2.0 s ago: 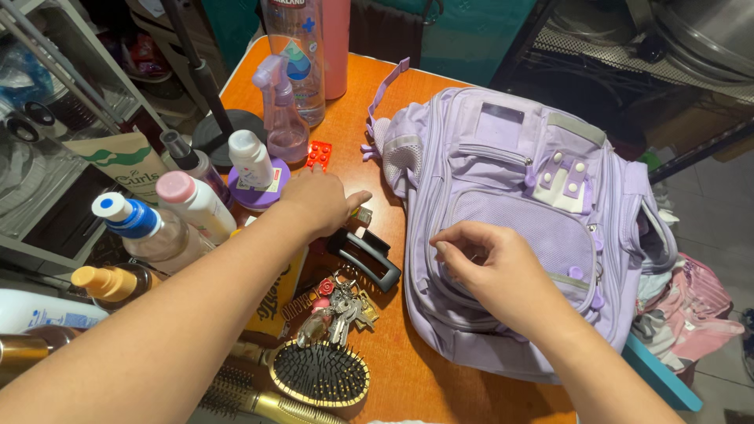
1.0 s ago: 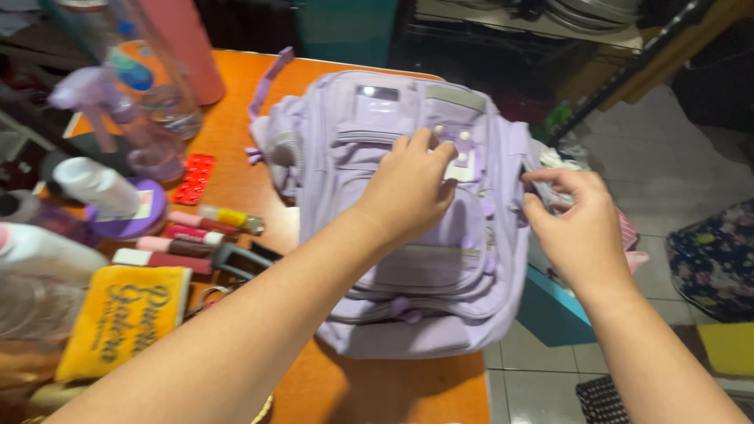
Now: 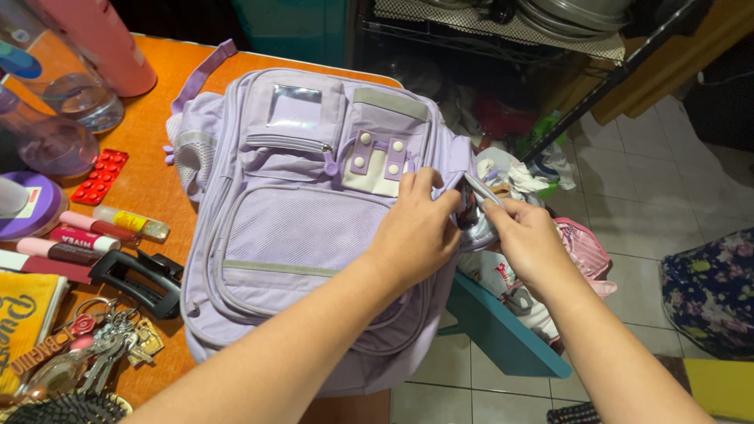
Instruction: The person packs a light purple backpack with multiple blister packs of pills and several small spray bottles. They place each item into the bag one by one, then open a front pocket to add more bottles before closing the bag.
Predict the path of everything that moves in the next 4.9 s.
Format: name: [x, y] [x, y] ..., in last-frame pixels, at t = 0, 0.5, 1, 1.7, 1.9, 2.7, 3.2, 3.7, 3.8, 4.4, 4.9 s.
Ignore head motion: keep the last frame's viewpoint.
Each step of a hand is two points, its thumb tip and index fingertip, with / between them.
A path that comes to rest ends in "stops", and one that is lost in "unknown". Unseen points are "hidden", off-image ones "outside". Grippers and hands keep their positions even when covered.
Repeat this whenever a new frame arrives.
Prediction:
black pill blister pack: hidden hidden [466, 198] [254, 252] [149, 250] [31, 274] outside [0, 266] [1, 265] [81, 236] [161, 144]
light purple backpack: [324, 224] [324, 224] [326, 224] [299, 225] stops
left hand: [451, 227]/[457, 205] [461, 208]/[453, 197] [468, 217]/[457, 226] [164, 277]/[180, 284] outside/[31, 261] outside outside outside outside outside/[11, 246] [9, 246]/[44, 236]
right hand: [486, 201]/[473, 216] [481, 207]/[469, 215] [479, 210]/[469, 212] [282, 221]/[281, 200] [190, 244]/[195, 219] [38, 286]/[63, 254] [32, 338]/outside [44, 333]/[6, 296] [36, 333]/[1, 298] [87, 228]/[110, 218] [143, 132]/[156, 101]

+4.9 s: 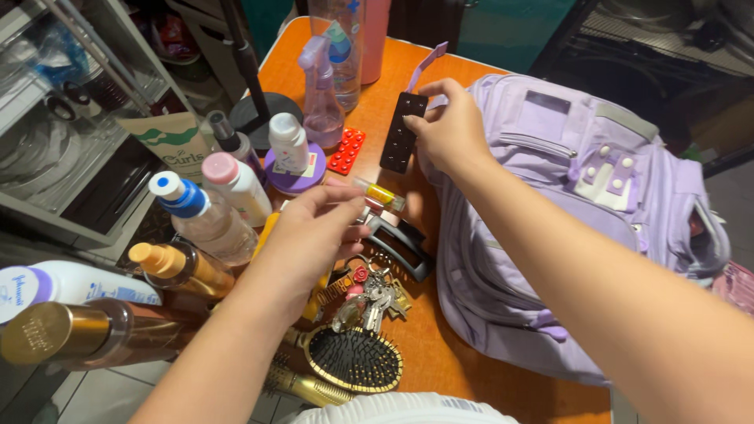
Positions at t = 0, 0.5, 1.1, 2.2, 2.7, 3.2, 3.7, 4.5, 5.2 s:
black pill blister pack: [403, 132] [379, 159] [376, 156] stops
red pill blister pack: hidden hidden hidden hidden hidden hidden hidden [737, 232] [585, 244]
light purple backpack: [560, 221] [560, 221] [560, 221] [560, 221] [547, 230] [548, 230] [518, 231] [529, 231] [554, 231]
left hand: [361, 200]/[366, 196] [355, 196]/[363, 198] [348, 199]/[358, 198] [657, 217]/[651, 218] [701, 241]/[688, 239] [695, 231]/[689, 225] [683, 237]/[675, 224] outside/[713, 249] [543, 251]/[528, 255]
right hand: [407, 120]/[423, 96] [400, 169]/[391, 163] [394, 185]/[378, 174] [688, 226]/[724, 190] [673, 268]/[702, 222] [690, 267]/[703, 223] [705, 262]/[707, 220] [703, 257]/[701, 225] [638, 229]/[604, 207]

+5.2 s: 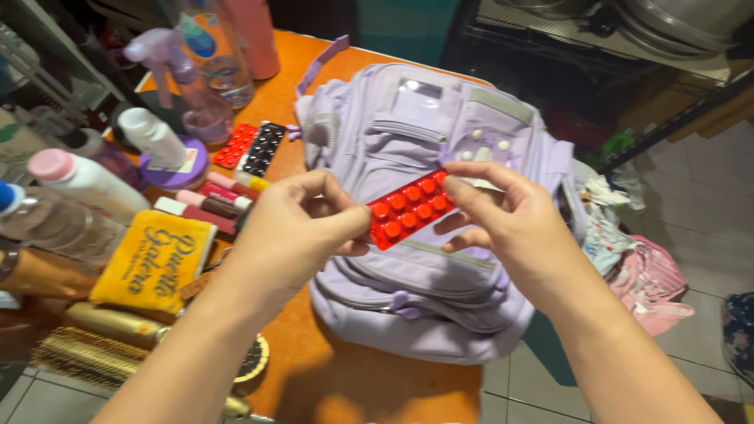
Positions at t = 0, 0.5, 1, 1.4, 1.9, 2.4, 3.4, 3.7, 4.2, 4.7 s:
red pill blister pack: [411, 208] [261, 192] [231, 204] [241, 212] [244, 213] [257, 214] [238, 207] [234, 204] [231, 182] [260, 135]
left hand: [364, 218]/[352, 223] [209, 186]/[231, 193] [175, 180]/[195, 196] [197, 195]/[214, 201] [205, 196]/[220, 199] [217, 201]/[226, 220] [197, 194]/[229, 172] [197, 201]/[218, 168] [186, 189]/[200, 203] [158, 204]/[180, 217]
right hand: [455, 190]/[443, 173] [330, 180]/[338, 168] [299, 196]/[295, 193] [307, 212]/[304, 203] [309, 212]/[308, 206] [315, 211]/[312, 199] [280, 257]/[278, 214] [276, 245]/[277, 200] [275, 172]/[285, 149] [277, 117]/[287, 109]

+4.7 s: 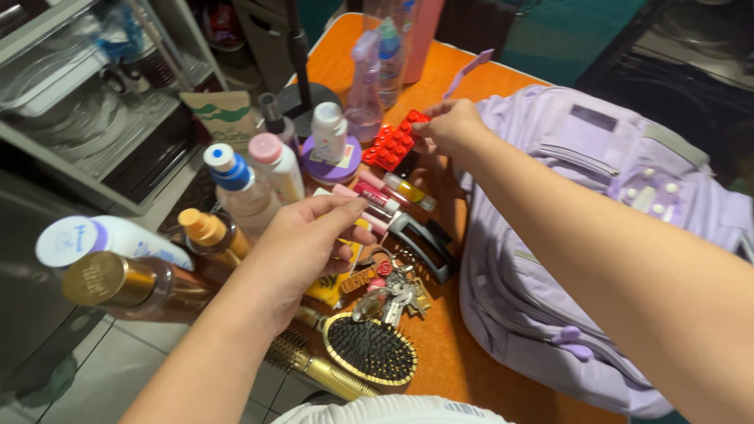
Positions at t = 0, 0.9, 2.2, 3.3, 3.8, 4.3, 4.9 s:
red pill blister pack: [398, 140] [380, 145] stops
silver blister strip of dark red capsules: hidden hidden [727, 263] outside [636, 244] [492, 218] [438, 212]
light purple backpack: [595, 241] [595, 241] [553, 244] [548, 241] [581, 242] stops
left hand: [361, 205]/[368, 218] [401, 204]/[410, 214] [712, 285]/[695, 278] [750, 277]/[693, 269] [565, 254]/[547, 266] [437, 205]/[433, 224] [386, 210]/[391, 176]
right hand: [415, 126]/[422, 118] [457, 118]/[451, 111] [748, 290]/outside [743, 289]/[747, 257] [694, 217]/[661, 211] [556, 207]/[545, 197] [485, 239]/[494, 189]

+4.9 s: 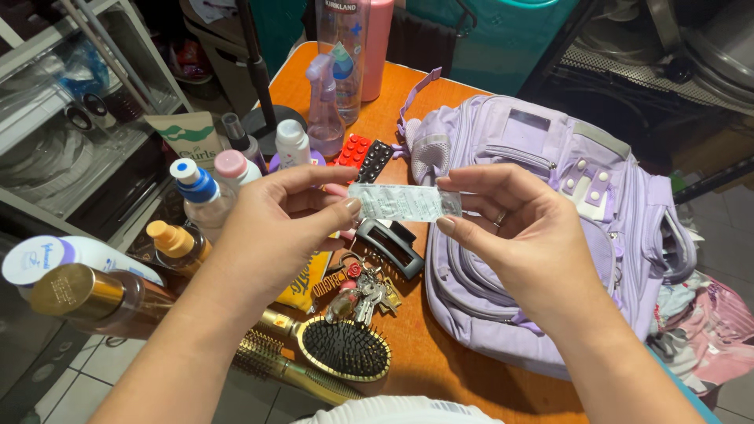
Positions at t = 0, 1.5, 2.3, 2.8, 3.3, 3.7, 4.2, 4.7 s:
silver blister strip of dark red capsules: [403, 203] [380, 202] [376, 164] [373, 163] stops
light purple backpack: [540, 230] [540, 230] [540, 230] [540, 230] [540, 230] [512, 236] [522, 236] [518, 236]
left hand: [356, 205]/[359, 176] [350, 204]/[358, 191] [342, 217]/[343, 196] [349, 215]/[352, 196] [500, 198]/[502, 188] [662, 255]/[660, 248] [662, 241]/[650, 230] [669, 255]/[648, 250]
right hand: [447, 223]/[450, 178] [406, 184]/[400, 195] [375, 166]/[386, 159] [376, 169]/[386, 169] [607, 166]/[601, 164] [671, 273]/[695, 251] [695, 268]/[714, 241] [694, 267]/[711, 230]

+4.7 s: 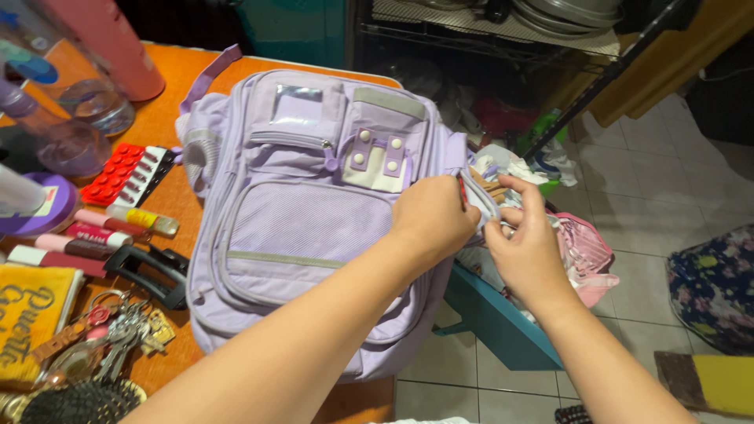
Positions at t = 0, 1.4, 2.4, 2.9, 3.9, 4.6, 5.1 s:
red pill blister pack: [463, 193] outside outside outside outside [120, 165] [105, 170]
left hand: [468, 212]/[454, 210] outside/[35, 269] outside outside/[6, 231] outside/[25, 233] [56, 242]/[84, 238] [52, 240]/[79, 236]
right hand: [487, 222]/[500, 179] [123, 253]/[141, 241] [75, 245]/[91, 213] [89, 244]/[108, 220] [79, 210]/[95, 216] [164, 159]/[170, 164] [147, 159]/[162, 168]

